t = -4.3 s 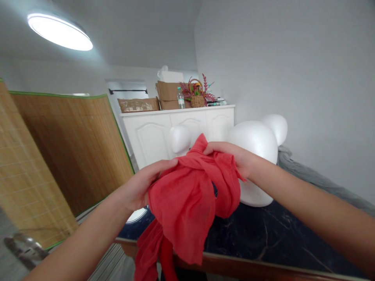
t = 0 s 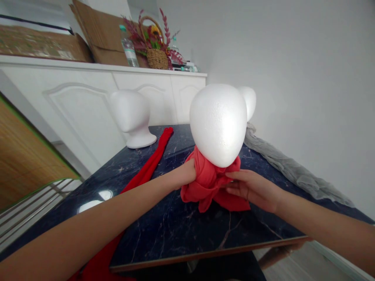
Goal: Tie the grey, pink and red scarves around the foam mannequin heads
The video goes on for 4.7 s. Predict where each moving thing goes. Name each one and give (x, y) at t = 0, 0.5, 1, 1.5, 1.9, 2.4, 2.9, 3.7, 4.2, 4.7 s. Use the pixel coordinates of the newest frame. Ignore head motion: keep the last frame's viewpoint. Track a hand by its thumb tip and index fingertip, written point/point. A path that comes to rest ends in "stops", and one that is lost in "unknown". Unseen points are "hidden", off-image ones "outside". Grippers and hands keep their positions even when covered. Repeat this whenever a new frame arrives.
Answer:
pink scarf: (210, 183) (211, 188) (206, 182) (210, 178) (209, 178) (209, 178) (204, 183) (207, 182) (225, 176) (243, 149)
white foam mannequin head: (218, 129) (218, 129) (218, 129) (218, 129) (218, 129) (218, 129) (218, 129) (213, 127) (235, 116) (258, 107)
right hand: (225, 176)/(222, 175) (229, 176)/(225, 180) (220, 194)/(214, 195) (238, 177)/(239, 177) (237, 174)/(242, 175) (221, 177)/(214, 152) (221, 172)/(212, 160) (234, 172)/(218, 146) (226, 166)/(226, 136) (247, 131)/(250, 120)

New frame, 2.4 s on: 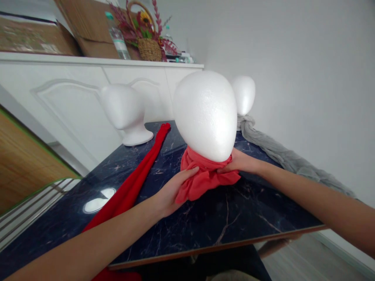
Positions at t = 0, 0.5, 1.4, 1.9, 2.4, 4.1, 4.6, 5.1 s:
pink scarf: (206, 173) (201, 179) (205, 177) (224, 170) (243, 142) (254, 141) stops
white foam mannequin head: (206, 119) (206, 119) (205, 121) (223, 110) (254, 99) (259, 102) stops
white foam mannequin head: (125, 112) (125, 112) (125, 112) (125, 112) (125, 112) (123, 113) (116, 110) (155, 61)
left hand: (201, 168)/(209, 168) (205, 190)/(203, 201) (195, 185)/(187, 182) (220, 168)/(212, 135) (243, 136)/(238, 117) (140, 135)/(126, 133) (138, 131)/(126, 130) (185, 120)/(177, 108)
right hand: (218, 172)/(211, 146) (218, 167)/(209, 155) (231, 167)/(215, 141) (223, 160)/(223, 129) (245, 124)/(249, 112) unknown

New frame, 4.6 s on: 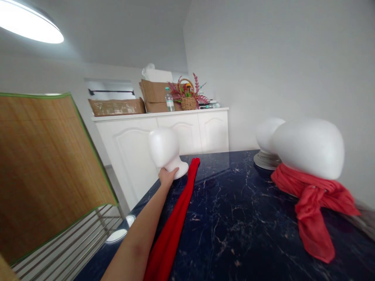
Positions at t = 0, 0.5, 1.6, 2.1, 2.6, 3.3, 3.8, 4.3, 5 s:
white foam mannequin head: (165, 151) (208, 124) (240, 186) (240, 189) (251, 184) stops
red scarf: (174, 222) (174, 222) (189, 184) hidden hidden (267, 162) (313, 137) (294, 128) (280, 208)
left hand: (177, 167)/(167, 166) (229, 166)/(219, 154) (199, 164)/(196, 161) unknown

